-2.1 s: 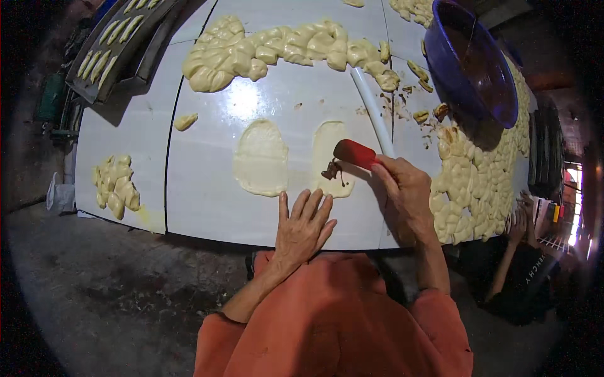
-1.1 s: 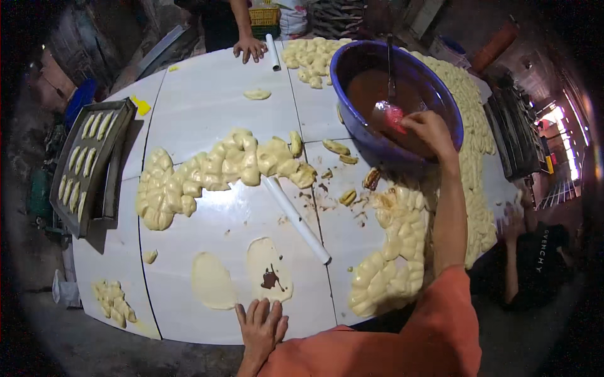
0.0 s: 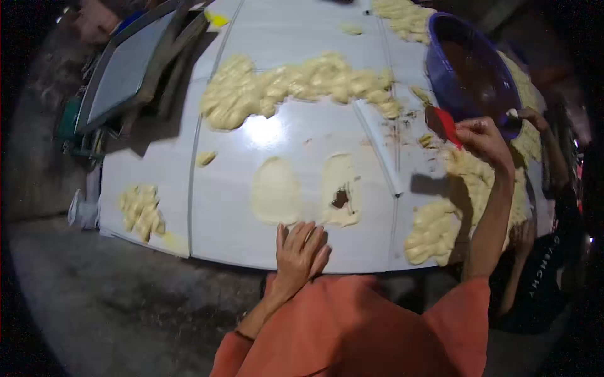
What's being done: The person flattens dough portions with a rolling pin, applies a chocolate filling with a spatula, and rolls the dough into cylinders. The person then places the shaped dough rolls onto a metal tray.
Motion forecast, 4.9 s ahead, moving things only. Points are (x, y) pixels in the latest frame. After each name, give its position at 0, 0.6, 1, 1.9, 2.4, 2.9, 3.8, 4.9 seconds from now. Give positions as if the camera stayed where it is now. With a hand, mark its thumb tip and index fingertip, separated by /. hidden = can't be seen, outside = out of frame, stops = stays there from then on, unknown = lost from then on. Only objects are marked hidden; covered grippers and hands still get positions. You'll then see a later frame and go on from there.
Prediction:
red spatula: (448, 130) (292, 188) (293, 202) (344, 168) (489, 133) (467, 90) (443, 152) (439, 162)
yellow banana slice: (424, 109) (424, 109) (424, 109) (424, 109) (424, 109) (424, 109) (424, 109) (355, 197)
left hand: (322, 249)/(316, 228) (293, 249)/(283, 223) (293, 247)/(284, 223) (275, 244)/(271, 227) (270, 244)/(266, 226) stops
right hand: (453, 132)/(449, 133) (312, 196)/(310, 187) (310, 208)/(311, 201) (355, 177)/(353, 176) (487, 143)/(488, 140) (467, 104)/(466, 105) (444, 155)/(451, 157) (361, 200)/(364, 194)

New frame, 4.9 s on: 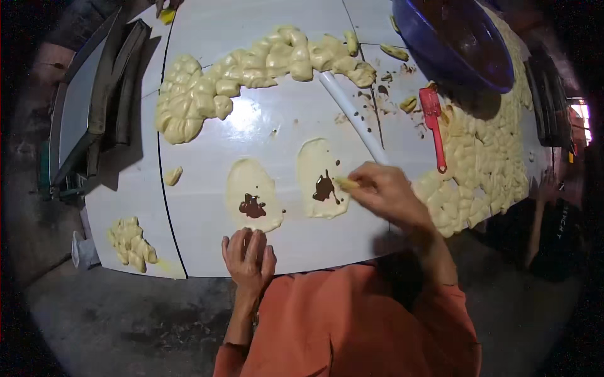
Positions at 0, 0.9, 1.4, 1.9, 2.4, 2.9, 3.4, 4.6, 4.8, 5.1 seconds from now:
flattened dough piece: (322, 178) (321, 178) (322, 175) (322, 173) (321, 173) (322, 170) (321, 167) (321, 150) (320, 146) (318, 142)
yellow banana slice: (346, 184) (326, 194) hidden hidden hidden hidden hidden hidden hidden hidden
left hand: (266, 247)/(259, 231) (317, 214)/(318, 205) (301, 197)/(303, 182) (318, 197)/(313, 184) (312, 194)/(312, 180) (308, 188)/(310, 174) (307, 185)/(311, 170) (301, 165)/(303, 147) (306, 162)/(306, 145) (303, 153)/(301, 138)
right hand: (355, 185)/(357, 177) (342, 209)/(339, 201) (346, 182)/(342, 173) (339, 195)/(336, 179) (338, 187)/(335, 174) (339, 183)/(338, 166) (338, 181)/(336, 165) (341, 158)/(339, 142) (340, 152)/(336, 137) (334, 149)/(330, 130)

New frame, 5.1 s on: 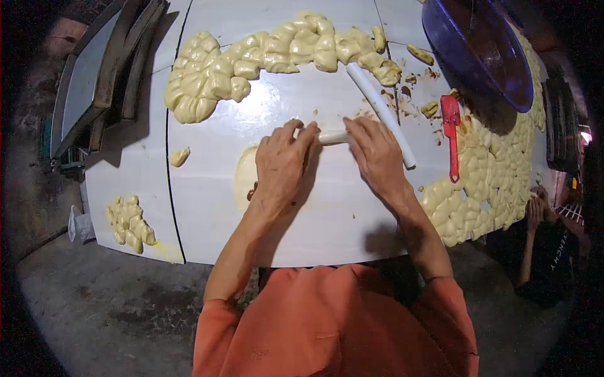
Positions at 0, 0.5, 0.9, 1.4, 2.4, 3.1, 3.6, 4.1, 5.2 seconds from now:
red spatula: (452, 134) (452, 134) (452, 134) (443, 151) stops
flattened dough piece: (332, 138) (337, 158) (348, 178) stops
yellow banana slice: (429, 109) (429, 109) (429, 109) (429, 109) (429, 109) (419, 112) (395, 125) (255, 203) hidden
chocolate-smeared banana piece: hidden hidden (458, 98) (458, 98) (445, 97) stops
left hand: (315, 147)/(316, 131) (314, 168)/(322, 156) (310, 201)/(318, 177) (311, 216)/(314, 199) (307, 221)/(306, 205) (308, 221)/(308, 207) (265, 229)/(260, 217) (261, 221)/(259, 211) (253, 201)/(252, 187)
right hand: (348, 146)/(345, 126) (347, 161)/(344, 149) (413, 136)/(420, 125) (439, 138)/(439, 137) (442, 105)/(448, 93) (416, 121)/(420, 107) (395, 133)/(398, 122) (276, 204)/(280, 190) (281, 197)/(282, 182)

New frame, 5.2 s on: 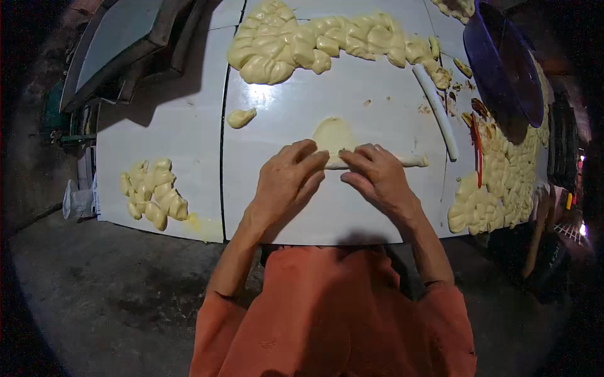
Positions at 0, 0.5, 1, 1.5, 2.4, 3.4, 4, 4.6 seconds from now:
flattened dough piece: (333, 149) (335, 147) (332, 146) (336, 143) (338, 140) (335, 138) (336, 127) (333, 115)
left hand: (318, 175)/(321, 159) (318, 171)/(315, 158) (314, 162)/(311, 151) (324, 163)/(324, 146) (331, 154)/(332, 141) (324, 159)/(324, 120) (319, 143)/(324, 126) (319, 124)/(320, 107)
right hand: (348, 173)/(349, 159) (349, 163)/(349, 147) (352, 169)/(353, 147) (354, 156)/(354, 142) (355, 151)/(353, 140) (349, 160)/(350, 128) (350, 144)/(347, 124) (349, 126)/(346, 106)

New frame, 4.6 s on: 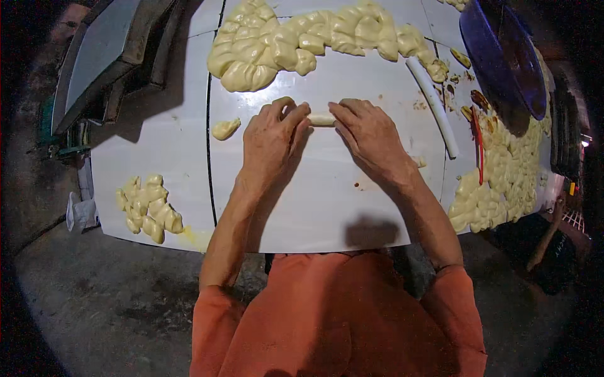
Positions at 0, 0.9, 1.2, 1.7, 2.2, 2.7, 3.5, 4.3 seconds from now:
flattened dough piece: (418, 162) (414, 164) (413, 163) (367, 156) (85, 74) (130, 42) (132, 36) (132, 42)
flattened dough piece: (321, 120) (405, 151) (406, 151) (363, 140) (93, 62) (131, 41) stops
left hand: (307, 129)/(307, 111) (389, 166)/(390, 151) (382, 161)/(384, 151) (335, 159)/(334, 142) (97, 84)/(97, 71) (132, 54)/(128, 55) (143, 52)/(134, 56) (140, 52)/(132, 57)
right hand: (339, 129)/(335, 108) (414, 166)/(415, 145) (414, 164)/(413, 148) (385, 143)/(377, 122) (134, 32)/(131, 27) (149, 14)/(163, 4) (136, 27)/(153, 14) (140, 22)/(148, 15)

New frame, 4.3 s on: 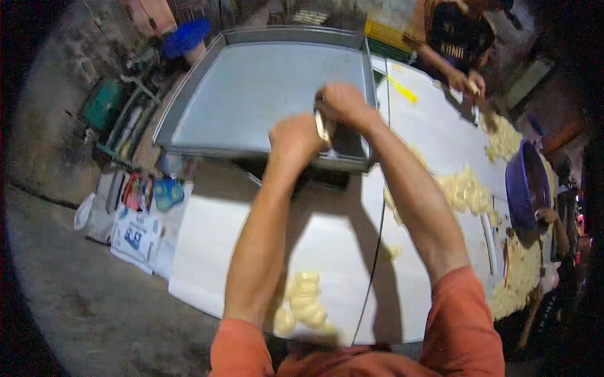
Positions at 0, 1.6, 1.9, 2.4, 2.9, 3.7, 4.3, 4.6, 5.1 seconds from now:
small dough ball: hidden hidden hidden hidden (302, 279) (326, 278) (436, 291) (435, 285) (428, 285)
left hand: (326, 145)/(305, 140) (343, 320)/(332, 305) (398, 321)/(393, 302) (362, 325)/(354, 312) (300, 291)/(287, 282) (323, 289)/(312, 270) (317, 283)/(307, 261) (398, 297)/(401, 276) (422, 312)/(426, 286)
right hand: (313, 103)/(319, 100) (453, 292)/(471, 277) (390, 318)/(402, 285) (426, 290)/(431, 275) (303, 271)/(298, 255) (324, 283)/(320, 272) (429, 294)/(426, 290) (438, 283)/(435, 274) (421, 309)/(431, 281)

